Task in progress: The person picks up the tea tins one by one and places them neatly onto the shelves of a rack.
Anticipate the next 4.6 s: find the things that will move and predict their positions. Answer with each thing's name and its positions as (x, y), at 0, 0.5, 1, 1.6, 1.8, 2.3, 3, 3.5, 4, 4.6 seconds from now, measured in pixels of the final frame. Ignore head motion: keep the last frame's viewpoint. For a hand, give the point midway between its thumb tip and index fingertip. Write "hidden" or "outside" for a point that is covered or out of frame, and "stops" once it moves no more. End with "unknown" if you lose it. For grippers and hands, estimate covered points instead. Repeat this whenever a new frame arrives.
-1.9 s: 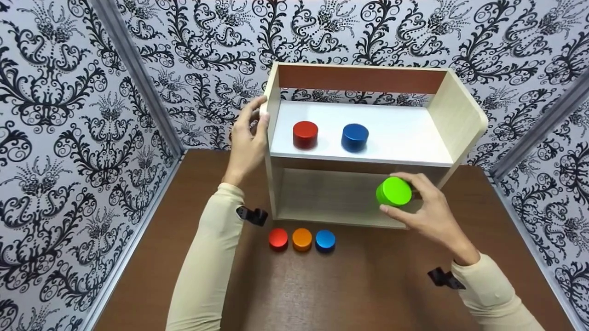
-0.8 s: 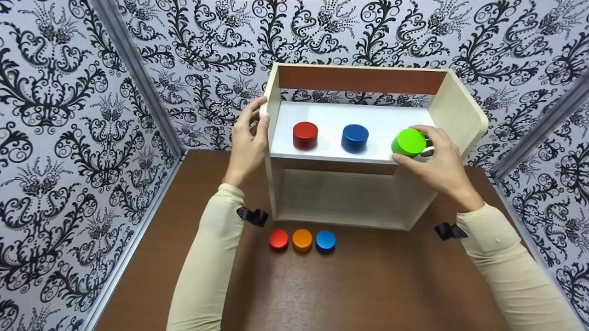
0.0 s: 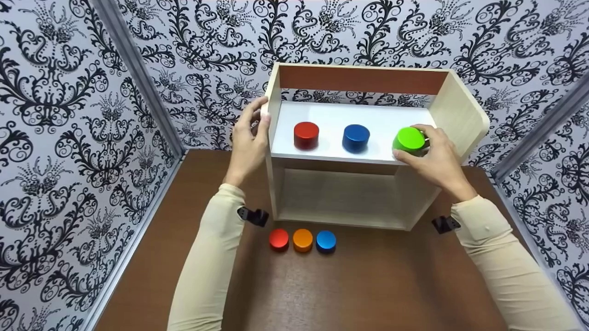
right hand: (404, 143) (404, 140) (405, 140) (416, 144) (420, 148) (415, 171) (376, 212) (354, 233) (345, 249) (338, 252)

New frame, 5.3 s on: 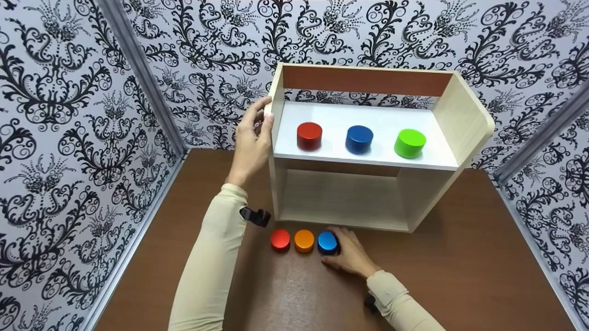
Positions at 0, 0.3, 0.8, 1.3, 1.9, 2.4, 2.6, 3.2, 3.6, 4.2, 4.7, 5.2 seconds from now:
blue tea tin: (328, 242) (327, 243) (330, 225) (320, 212) (313, 205) stops
right hand: (326, 246) (325, 245) (328, 227) (318, 213) (311, 208) (308, 208) (309, 209) (308, 208) (314, 208) (328, 211) (329, 227) (322, 244)

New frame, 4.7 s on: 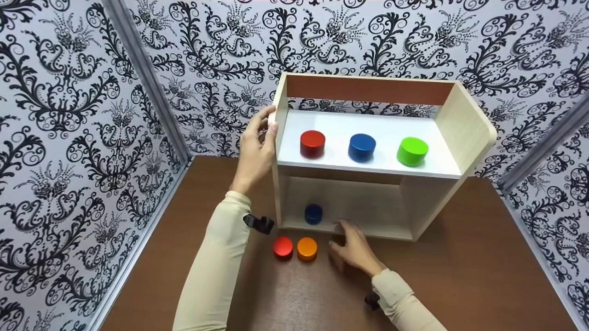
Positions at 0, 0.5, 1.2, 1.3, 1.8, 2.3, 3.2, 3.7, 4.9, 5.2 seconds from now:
orange tea tin: (306, 249) (306, 249) (306, 249) (306, 249) (309, 248) (330, 240) (349, 217) stops
right hand: (332, 235) (325, 252) (309, 252) (308, 252) (307, 252) (329, 241) (349, 219) (349, 218) (352, 238) (344, 245)

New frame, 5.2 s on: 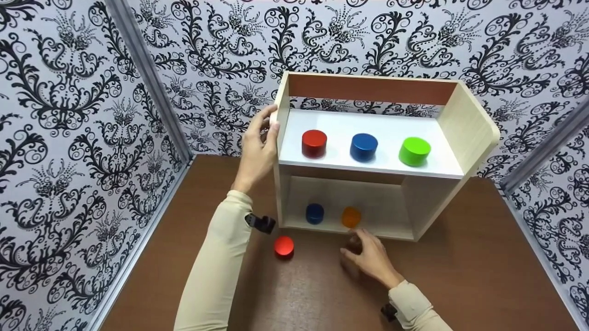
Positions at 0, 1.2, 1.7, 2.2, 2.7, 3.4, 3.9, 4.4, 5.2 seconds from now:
red tea tin: (283, 247) (283, 247) (283, 247) (283, 247) (284, 247) (296, 246) (317, 242) (343, 241) (379, 233)
right hand: (345, 245) (297, 252) (290, 249) (285, 247) (284, 251) (296, 249) (315, 246) (340, 243) (378, 235)

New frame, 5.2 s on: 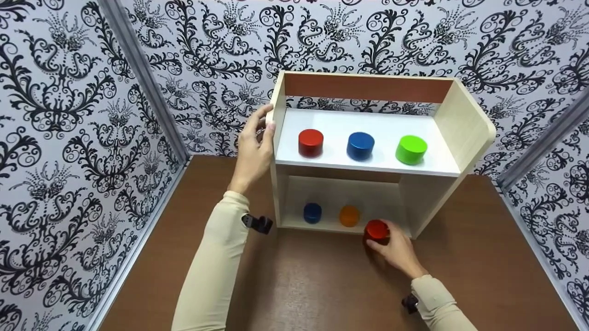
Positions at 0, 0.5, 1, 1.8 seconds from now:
red tea tin: (376, 232) (384, 220) stops
right hand: (376, 234) (384, 223) stops

